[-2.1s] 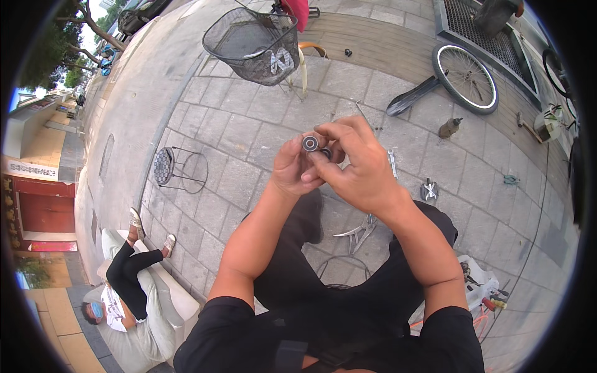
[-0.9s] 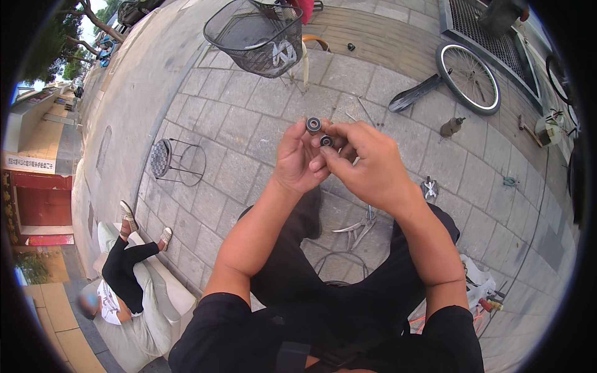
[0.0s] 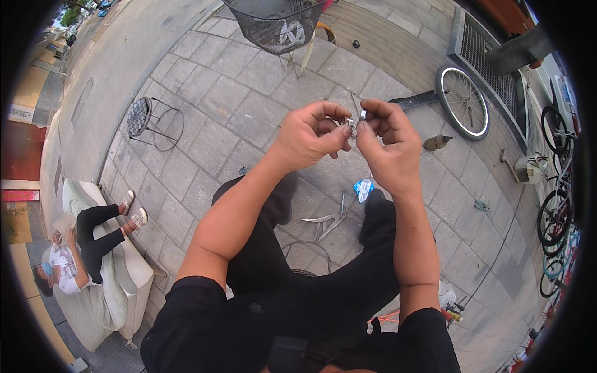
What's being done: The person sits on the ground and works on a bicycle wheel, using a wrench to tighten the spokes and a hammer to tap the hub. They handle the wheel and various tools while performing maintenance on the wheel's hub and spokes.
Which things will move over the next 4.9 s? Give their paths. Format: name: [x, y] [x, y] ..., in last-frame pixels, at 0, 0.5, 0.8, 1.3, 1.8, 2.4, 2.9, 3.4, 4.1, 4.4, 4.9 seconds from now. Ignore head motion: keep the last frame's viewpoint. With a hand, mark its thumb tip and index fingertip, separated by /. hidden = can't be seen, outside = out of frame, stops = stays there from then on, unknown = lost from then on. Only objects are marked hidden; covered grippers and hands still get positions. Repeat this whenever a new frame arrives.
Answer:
small round ball bearing: [350, 122] [338, 115] [336, 115] [346, 113] [343, 118] [273, 103] [266, 148] [260, 150] [260, 150] [260, 150] hidden
small round ball bearing: [363, 114] [363, 120] [359, 135] [356, 112] [353, 112] [339, 127] [289, 148] [304, 157] [323, 170] [323, 170] hidden
left hand: [347, 130]/[347, 116] [314, 133]/[310, 113] [306, 135]/[302, 115] [329, 132]/[327, 111] [329, 136]/[324, 115] [251, 111]/[253, 102] [252, 134]/[254, 132] [263, 148]/[262, 147] [262, 163]/[264, 167] [263, 261]/[266, 266] [151, 342]/[158, 331]
right hand: [359, 126]/[364, 107] [340, 132]/[338, 119] [334, 118]/[321, 121] [347, 116]/[341, 123] [347, 118]/[344, 130] [316, 126]/[317, 132] [271, 131]/[273, 135] [294, 148]/[296, 149] [314, 178]/[322, 178] [302, 265]/[308, 266] [326, 278]/[328, 277]

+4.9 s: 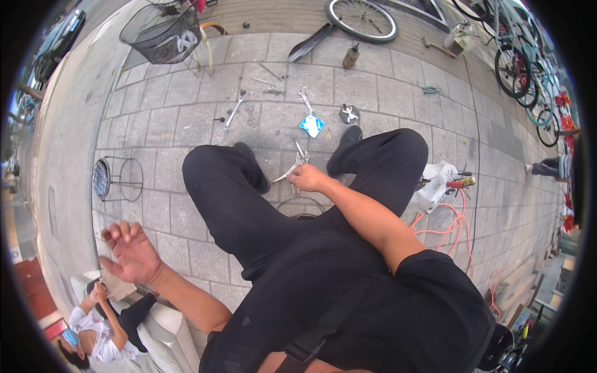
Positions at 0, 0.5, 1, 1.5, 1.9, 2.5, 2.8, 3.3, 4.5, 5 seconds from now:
left hand: [111, 261]/[115, 241] [376, 370]/[392, 366] [386, 350]/[392, 347] [159, 298]/[207, 250] [113, 224]/[157, 208] [313, 77]/[316, 72] [306, 40]/[309, 37] [365, 28]/[364, 29] outside outside
right hand: [290, 180]/[296, 183] [325, 190]/[328, 190] [328, 193]/[330, 193] [371, 182]/[366, 169] [379, 144]/[377, 136] [356, 54]/[356, 52] [361, 39]/[363, 40] [391, 1]/outside outside outside/[408, 2]

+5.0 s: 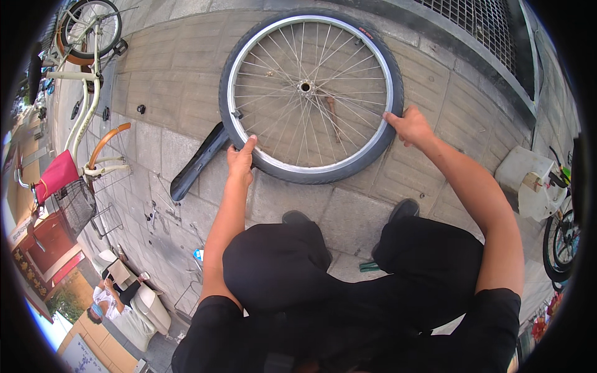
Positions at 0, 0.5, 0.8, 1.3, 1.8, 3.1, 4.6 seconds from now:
detached bicycle wheel: [309, 93] [302, 104] [300, 110] [300, 106] [297, 104] [305, 95] [296, 43]
rusty metal punch rod: [332, 110] [332, 110] [332, 110] [332, 110] [332, 110] [332, 110] [450, 121]
left hand: [256, 142]/[242, 143] [275, 172]/[254, 167] [275, 174]/[254, 168] [270, 165]/[249, 160] [270, 160]/[251, 157] [237, 153]/[245, 158] [245, 265]/[149, 160]
right hand: [384, 116]/[403, 121] [394, 152]/[406, 156] [394, 150]/[405, 157] [392, 143]/[401, 154] [393, 140]/[403, 150] [364, 168]/[352, 146] [447, 127]/[446, 126]

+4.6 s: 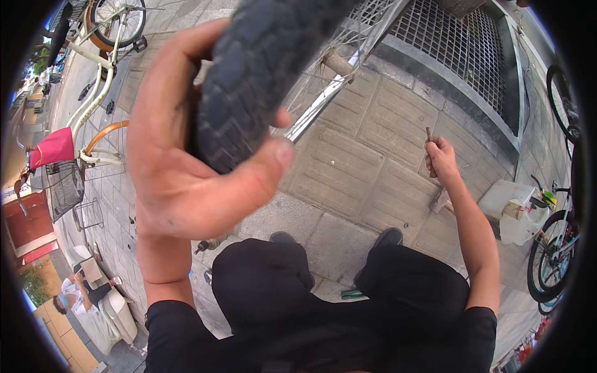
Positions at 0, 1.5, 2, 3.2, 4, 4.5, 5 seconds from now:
detached bicycle wheel: [303, 65] [345, 137] [359, 137] [353, 173] [320, 170] [322, 171] [325, 169]
rusty metal punch rod: [430, 145] [369, 136] [392, 104] [378, 166] [365, 165] [365, 170] [366, 170]
left hand: [293, 138]/[270, 40] [317, 208]/[332, 206] [324, 208]/[345, 205] [358, 284]/[383, 245] [338, 272]/[351, 241] [342, 272]/[354, 239] [343, 271]/[356, 237]
right hand: [427, 146]/[426, 146] [377, 141]/[375, 138] [401, 115]/[398, 115] [379, 169]/[373, 165] [360, 162]/[361, 160] [363, 166]/[363, 167] [364, 167]/[363, 169]

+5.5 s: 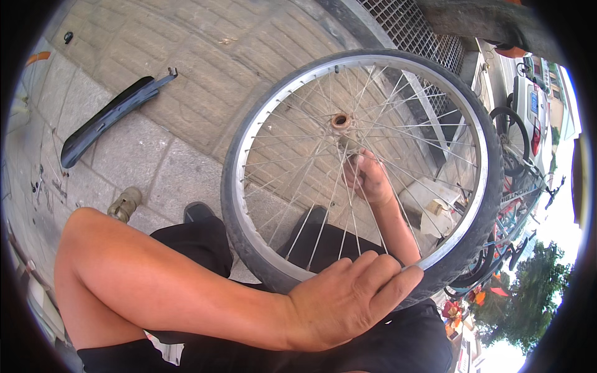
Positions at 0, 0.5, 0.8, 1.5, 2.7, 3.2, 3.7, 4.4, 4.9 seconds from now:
detached bicycle wheel: [357, 160] [359, 165] [362, 164] [360, 160] [375, 177] [380, 176] [374, 186] [371, 192] [461, 202]
rusty metal punch rod: [354, 159] [354, 161] [354, 160] [353, 157] [377, 166] [376, 150] [382, 179] [359, 178] [347, 157]
left hand: [381, 299]/[418, 265] [380, 301]/[416, 269] [382, 301]/[420, 268] [384, 299]/[422, 266] [395, 299]/[437, 267] [394, 295]/[443, 262] [392, 300]/[436, 267] [379, 300]/[422, 273] [407, 274]/[465, 216]
right hand: [360, 157]/[353, 160] [360, 160]/[357, 165] [362, 158]/[356, 165] [361, 156]/[352, 156] [369, 172]/[362, 165] [399, 160]/[392, 152] [405, 153]/[396, 167] [362, 165]/[357, 173] [352, 164]/[347, 161]

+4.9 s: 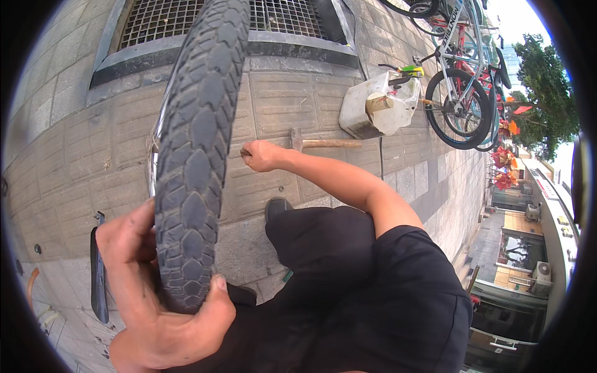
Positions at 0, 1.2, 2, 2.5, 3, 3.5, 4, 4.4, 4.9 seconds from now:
detached bicycle wheel: [196, 149] [134, 106] [184, 77] hidden [51, 318] [107, 332] [112, 321] [101, 310] [98, 291]
rusty metal punch rod: [245, 153] [266, 157] [266, 157] [266, 157] [266, 157] [266, 157] hidden hidden hidden
left hand: [197, 283]/[141, 197] [75, 231]/[30, 162] [79, 160]/[51, 96] [71, 331]/[25, 258] unknown
right hand: [246, 158]/[245, 157] [361, 120]/[367, 110] [389, 120]/[389, 119] [372, 113]/[374, 115] unknown

